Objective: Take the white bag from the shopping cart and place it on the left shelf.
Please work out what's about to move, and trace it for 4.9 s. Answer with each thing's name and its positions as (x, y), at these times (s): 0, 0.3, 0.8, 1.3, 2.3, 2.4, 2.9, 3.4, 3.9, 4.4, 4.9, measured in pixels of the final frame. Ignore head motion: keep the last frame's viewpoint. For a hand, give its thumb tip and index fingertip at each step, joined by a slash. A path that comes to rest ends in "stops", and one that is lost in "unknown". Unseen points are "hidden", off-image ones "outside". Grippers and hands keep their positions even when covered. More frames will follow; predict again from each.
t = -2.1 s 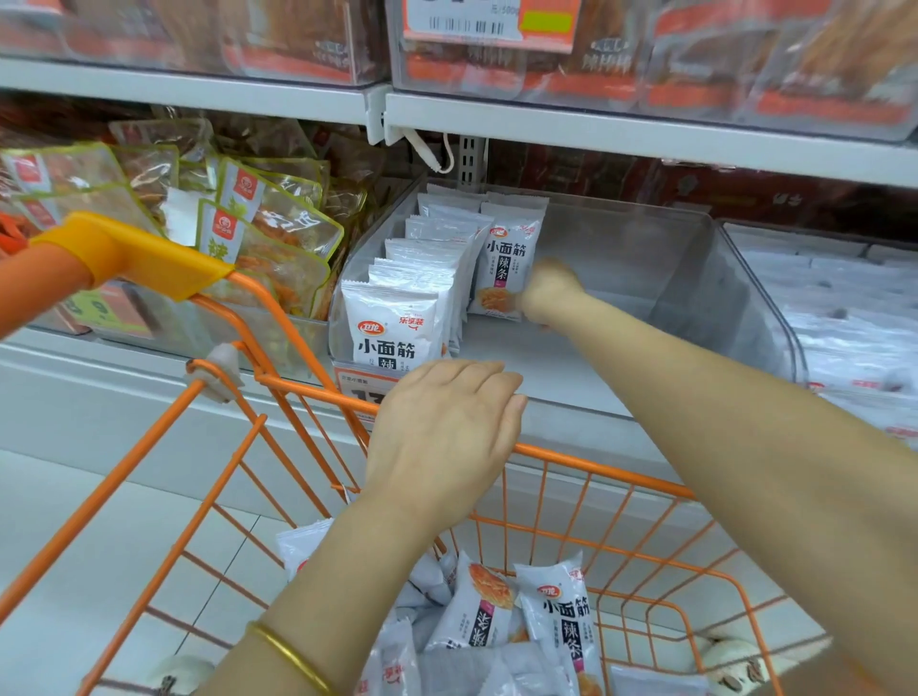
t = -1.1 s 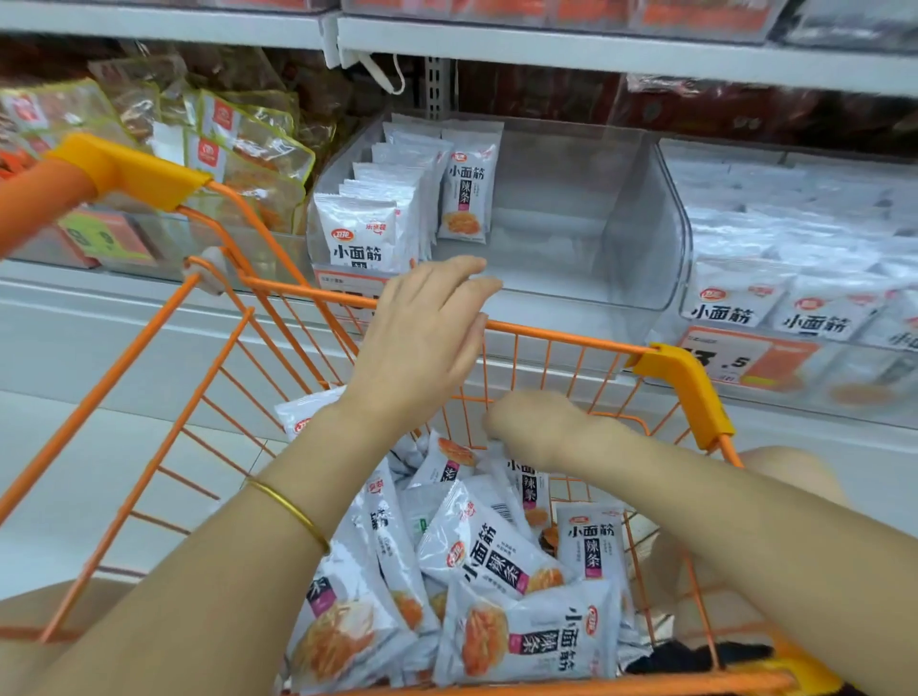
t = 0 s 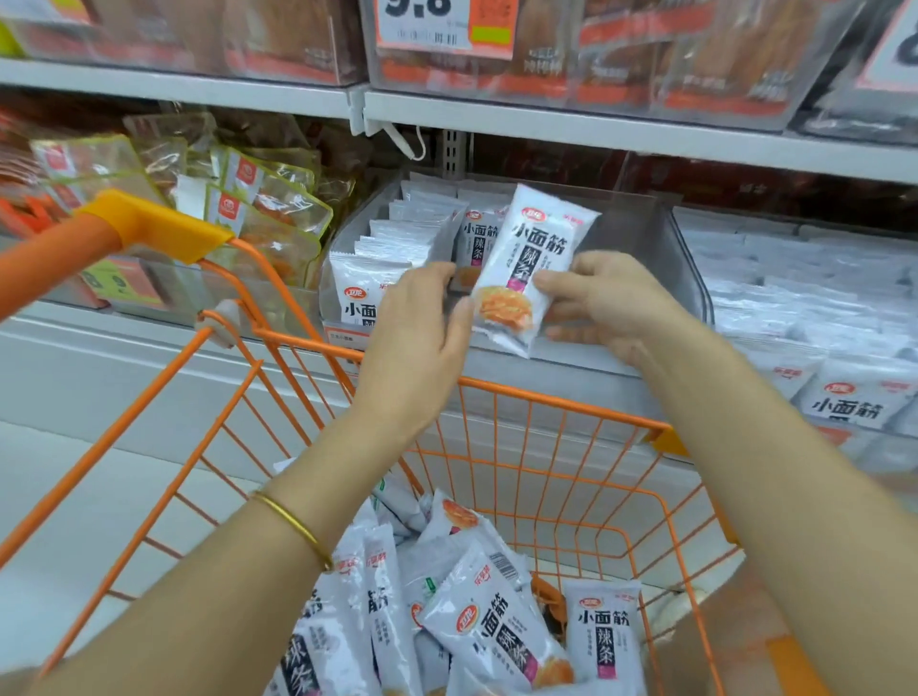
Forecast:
white snack bag: (528, 268) (491, 268) (479, 250) (480, 251) (480, 251) (480, 251) (480, 251) hidden hidden hidden hidden
white snack bag: (495, 624) (495, 624) (495, 624) (495, 624) (505, 477) (507, 455) (546, 288) (476, 259) stops
white snack bag: (435, 567) (435, 567) (435, 567) (435, 567) (435, 567) (435, 567) (435, 567) (435, 567) (435, 567) (435, 567) (479, 554)
left hand: (469, 294)/(462, 269) (485, 348)/(479, 330) (486, 347)/(479, 333) (486, 346)/(479, 336) (504, 341)/(504, 347) (515, 347)/(504, 368) (456, 313)/(457, 301) (472, 345)/(467, 332) (473, 345)/(469, 332) (489, 361)/(475, 333) (518, 389)/(513, 358)
right hand: (530, 279)/(531, 280) (493, 279)/(497, 267) (492, 251)/(508, 244) (497, 260)/(516, 246) (526, 419)/(529, 417) (533, 398)/(529, 395) (536, 305)/(534, 301) (476, 276)/(489, 266) (494, 268)/(511, 256) (500, 602)/(475, 523) (509, 541)/(512, 509)

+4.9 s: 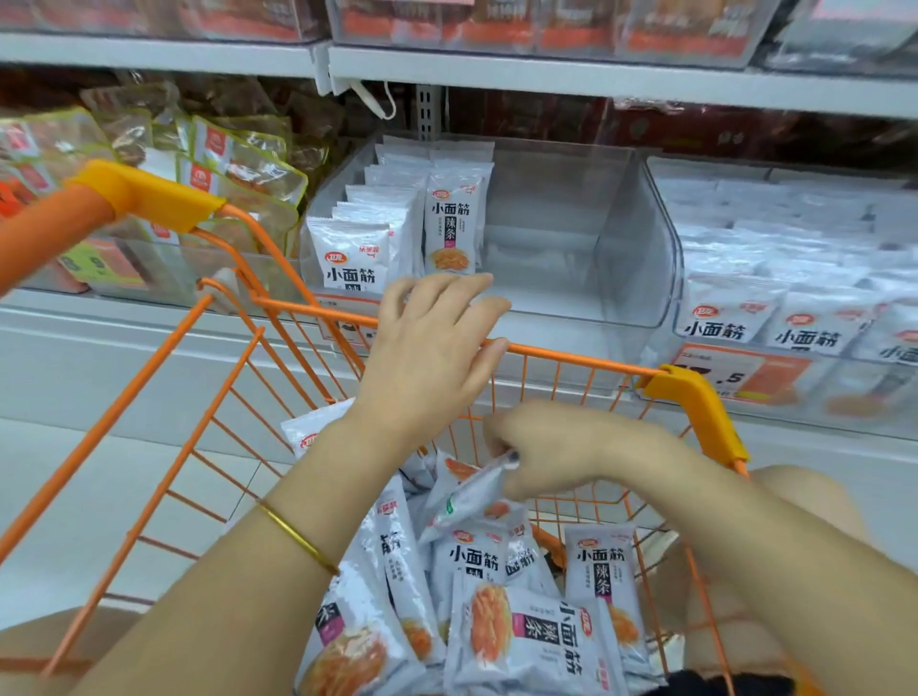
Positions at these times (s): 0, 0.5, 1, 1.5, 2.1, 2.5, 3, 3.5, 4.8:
white snack bag: (470, 495) (534, 352) (495, 315) (507, 214) (452, 224) (449, 228) (449, 228) (449, 228) hidden
white snack bag: (470, 563) (470, 563) (470, 563) (470, 563) (470, 563) (470, 563) (469, 557) (477, 481) (462, 248)
left hand: (499, 338)/(493, 311) (546, 336)/(527, 332) (450, 275)/(426, 253) (452, 294)/(450, 270) (469, 338)/(450, 299) (469, 337)/(448, 298) (472, 344)/(454, 286) (465, 316)/(457, 283) (453, 322)/(433, 298)
right hand: (498, 482)/(501, 454) (547, 268)/(558, 306) (540, 289)/(535, 281) (504, 240)/(510, 226) (457, 249)/(467, 238) (478, 235)/(492, 216) (479, 529)/(499, 520) (472, 450)/(494, 436) (461, 256)/(465, 253)

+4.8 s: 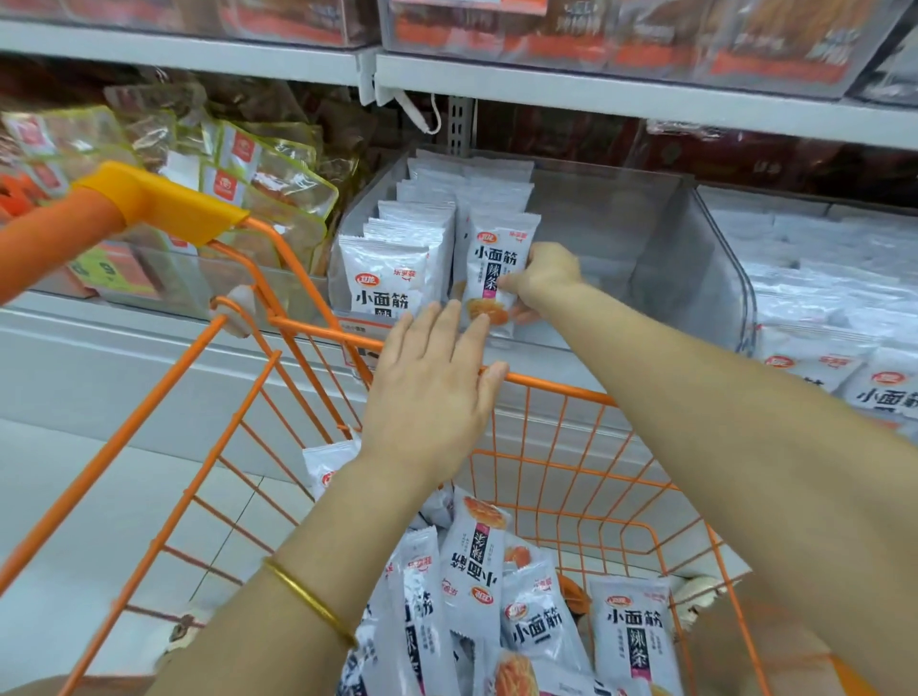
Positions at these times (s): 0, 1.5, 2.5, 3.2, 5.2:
white snack bag: (542, 617) (552, 598) (585, 239) (476, 264) (489, 276)
white snack bag: (635, 639) (635, 639) (635, 639) (635, 639) (654, 642)
left hand: (494, 359)/(469, 328) (569, 465)/(535, 456) (491, 370)/(478, 326) (490, 383)/(474, 327) (548, 433)/(573, 398)
right hand: (495, 281)/(499, 278) (556, 556)/(560, 539) (565, 248)/(568, 241) (458, 293)/(486, 274) (629, 638)/(600, 563)

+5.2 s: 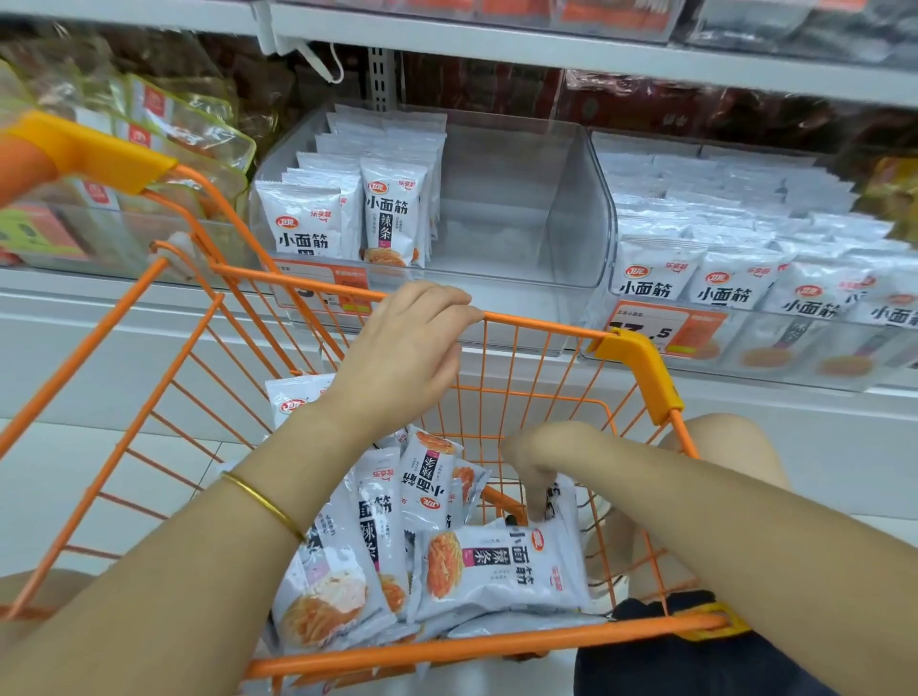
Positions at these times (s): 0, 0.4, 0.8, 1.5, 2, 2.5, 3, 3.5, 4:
white snack bag: (562, 517) (506, 378) (450, 331) (398, 217) (389, 219) stops
white snack bag: (499, 567) (499, 567) (499, 567) (499, 567) (499, 567) (499, 567) (473, 512) (450, 342) (407, 204)
left hand: (449, 339)/(472, 312) (479, 293)/(479, 277) (443, 259)/(439, 272) (412, 311)/(382, 273) (416, 314)/(381, 269) (433, 362)/(429, 348) (452, 392)/(440, 401) (431, 299)/(416, 322) (367, 234)/(349, 234)
right hand: (536, 511)/(519, 462) (486, 352)/(465, 290) (473, 270)/(472, 254) (409, 252)/(426, 235) (403, 251)/(419, 248) (467, 528)/(450, 476) (475, 498)/(456, 485) (447, 363)/(442, 342) (442, 243)/(441, 243)

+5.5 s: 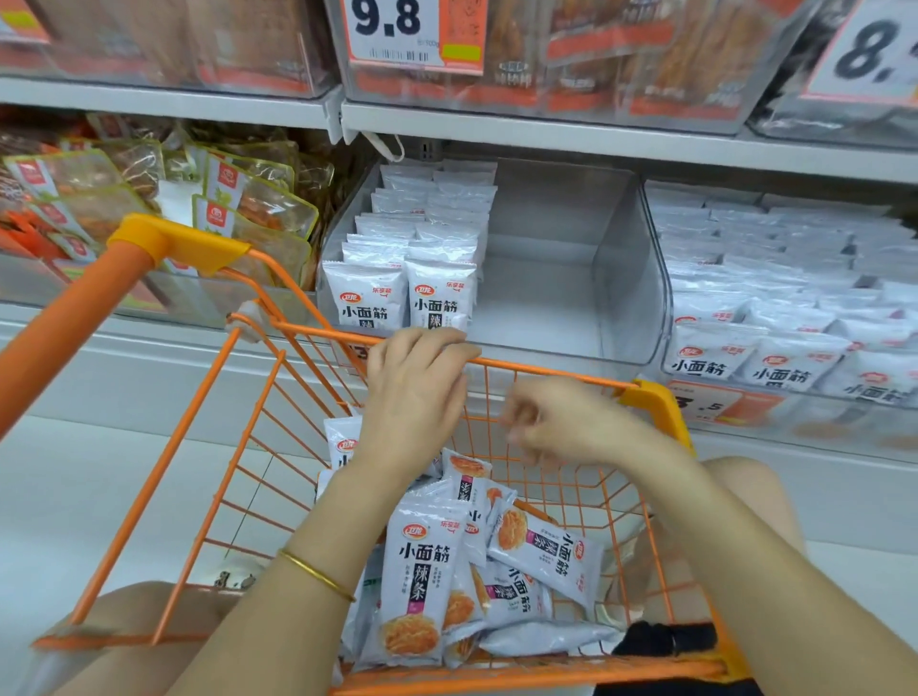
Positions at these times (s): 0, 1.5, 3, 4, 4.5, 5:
white snack bag: (545, 550) (473, 309) (439, 305) stops
white snack bag: (419, 577) (419, 577) (430, 583) (544, 235) (520, 219) (514, 215)
left hand: (458, 371)/(471, 347) (428, 334)/(428, 315) (419, 359)/(429, 337) (509, 368)/(511, 324) stops
right hand: (510, 431)/(506, 424) (481, 322)/(488, 316) (440, 536)/(461, 517) (528, 262)/(540, 245) (514, 234)/(535, 225) (527, 236)/(559, 219)

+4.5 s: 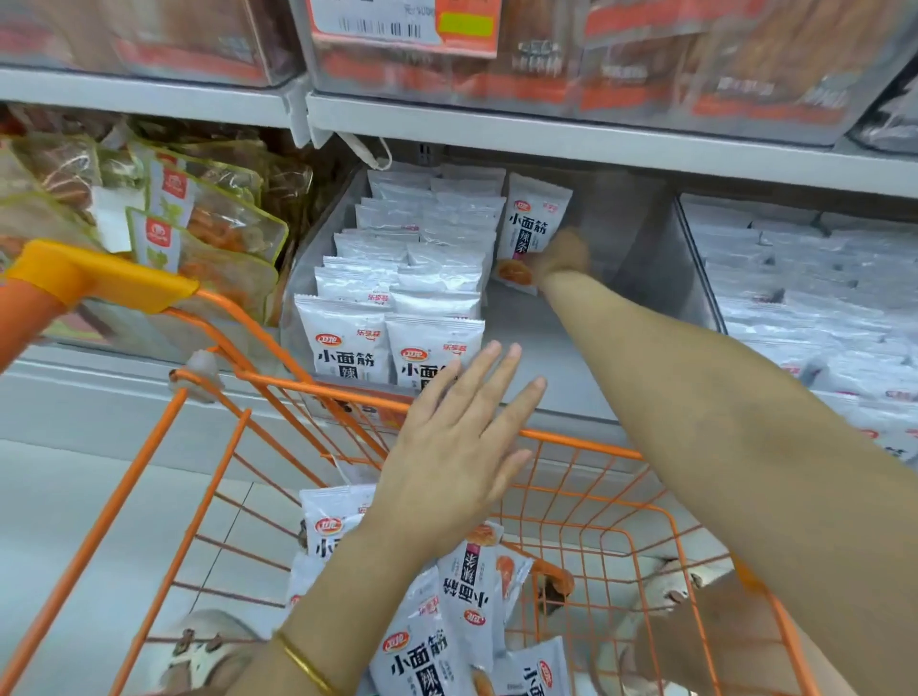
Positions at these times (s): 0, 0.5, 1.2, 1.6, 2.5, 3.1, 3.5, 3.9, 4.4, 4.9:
white snack bag: (472, 585) (472, 585) (472, 585) (514, 588) (601, 376) (535, 267) (537, 244) (525, 242) stops
left hand: (522, 440)/(527, 374) (522, 439)/(527, 374) (499, 464)/(513, 412) (522, 465)/(543, 429) (543, 340)/(540, 344) (522, 417)/(526, 379) (524, 415)/(526, 376) (520, 415)/(524, 378) (523, 421)/(518, 378) (534, 462)/(545, 419)
right hand: (522, 251)/(546, 240) (538, 255)/(575, 235) (473, 586)/(504, 616) (516, 577)/(523, 570) (585, 380)/(591, 374) (533, 287)/(539, 270) (553, 255)/(560, 241) (529, 249)/(561, 236) (549, 558)/(539, 545) outside/(522, 652)

